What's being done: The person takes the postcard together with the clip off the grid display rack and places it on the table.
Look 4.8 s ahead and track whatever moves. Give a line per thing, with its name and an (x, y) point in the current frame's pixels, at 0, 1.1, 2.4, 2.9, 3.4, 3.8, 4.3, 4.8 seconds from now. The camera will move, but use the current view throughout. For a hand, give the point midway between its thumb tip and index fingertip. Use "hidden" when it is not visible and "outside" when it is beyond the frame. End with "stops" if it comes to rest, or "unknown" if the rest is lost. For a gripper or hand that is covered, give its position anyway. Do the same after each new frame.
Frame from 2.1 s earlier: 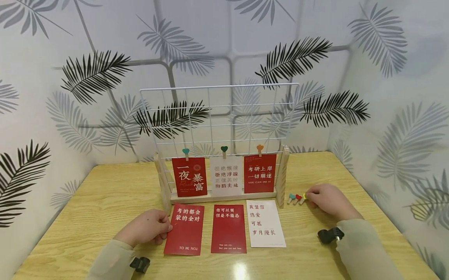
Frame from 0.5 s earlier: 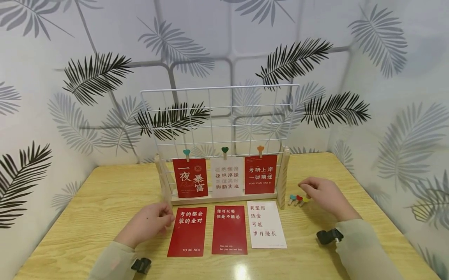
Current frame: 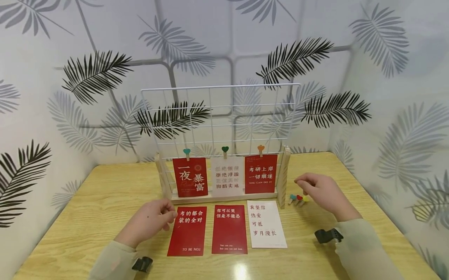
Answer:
left hand: (181, 208) (191, 196) (204, 188) (211, 186) (219, 183) (224, 182) (234, 180) (241, 175)
right hand: (292, 178) (282, 175) (275, 161) (272, 156) (268, 151) (265, 147) (260, 146) (259, 146)

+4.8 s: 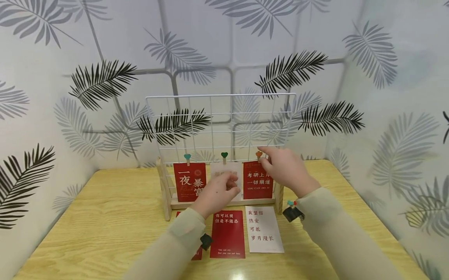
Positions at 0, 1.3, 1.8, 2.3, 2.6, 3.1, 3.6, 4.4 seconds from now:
red postcard reading YOU CAN DO IT: (258, 180) (259, 183) (259, 184) (258, 184) (258, 185) (258, 185) (256, 185) (252, 188)

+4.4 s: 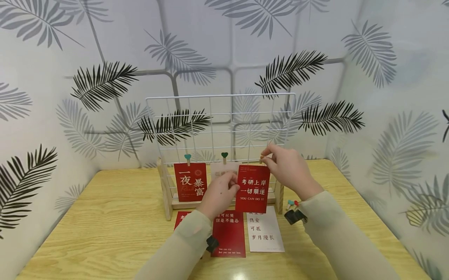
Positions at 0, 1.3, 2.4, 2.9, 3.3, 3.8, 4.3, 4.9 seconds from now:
red postcard reading YOU CAN DO IT: (253, 188) (240, 194) (216, 202) (195, 204) (180, 204) (163, 207) (147, 206) (142, 211)
orange heart clip: (262, 157) (277, 163) (288, 174) (293, 177) (295, 180) (297, 185) (298, 188) (301, 195)
left hand: (240, 181) (228, 186) (205, 192) (186, 194) (173, 195) (157, 198) (142, 199) (138, 203)
right hand: (260, 157) (273, 162) (284, 171) (289, 174) (291, 177) (294, 181) (294, 184) (296, 189)

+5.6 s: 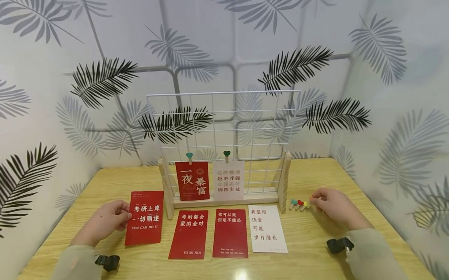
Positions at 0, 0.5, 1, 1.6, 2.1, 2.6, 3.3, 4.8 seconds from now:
left hand: (140, 208) (141, 209) (141, 210) (141, 209) (145, 204) (152, 198) (159, 195) (183, 191)
right hand: (304, 196) (305, 200) (306, 200) (306, 199) (305, 194) (301, 190) (293, 188) (266, 180)

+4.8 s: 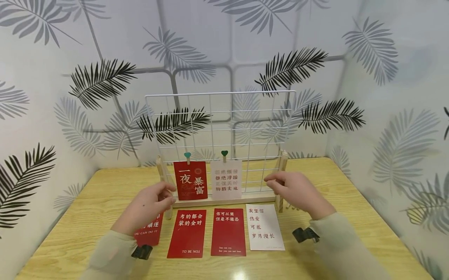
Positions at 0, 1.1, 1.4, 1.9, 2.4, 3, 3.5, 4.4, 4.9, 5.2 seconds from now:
left hand: (181, 190) (201, 187) (204, 185) (208, 183) (212, 181) (216, 179) stops
right hand: (263, 179) (245, 169) (241, 166) (236, 161) (228, 156) (225, 154) stops

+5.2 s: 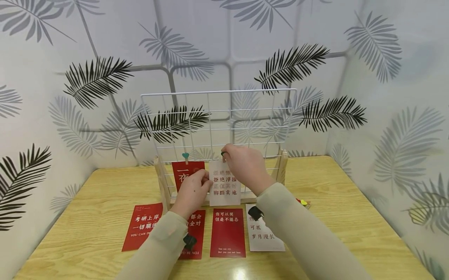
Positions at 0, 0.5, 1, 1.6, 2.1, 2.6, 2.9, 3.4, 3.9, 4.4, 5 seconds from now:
white postcard with four rows of red characters: (225, 183) (225, 183) (224, 183) (223, 184) (221, 185) (219, 186) (218, 189) (214, 190) (205, 190) (195, 193) (183, 192)
dark green heart clip: (224, 156) (224, 157) (224, 157) (225, 157) (228, 156) (233, 157) (235, 158) (238, 158) (245, 160) (250, 162) (259, 165)
left hand: (215, 177) (215, 178) (214, 178) (213, 178) (212, 179) (211, 180) (209, 181) (205, 183) (197, 185) (187, 188) (176, 187)
right hand: (224, 152) (225, 153) (225, 154) (226, 153) (229, 153) (234, 153) (236, 154) (238, 153) (245, 155) (250, 157) (258, 160)

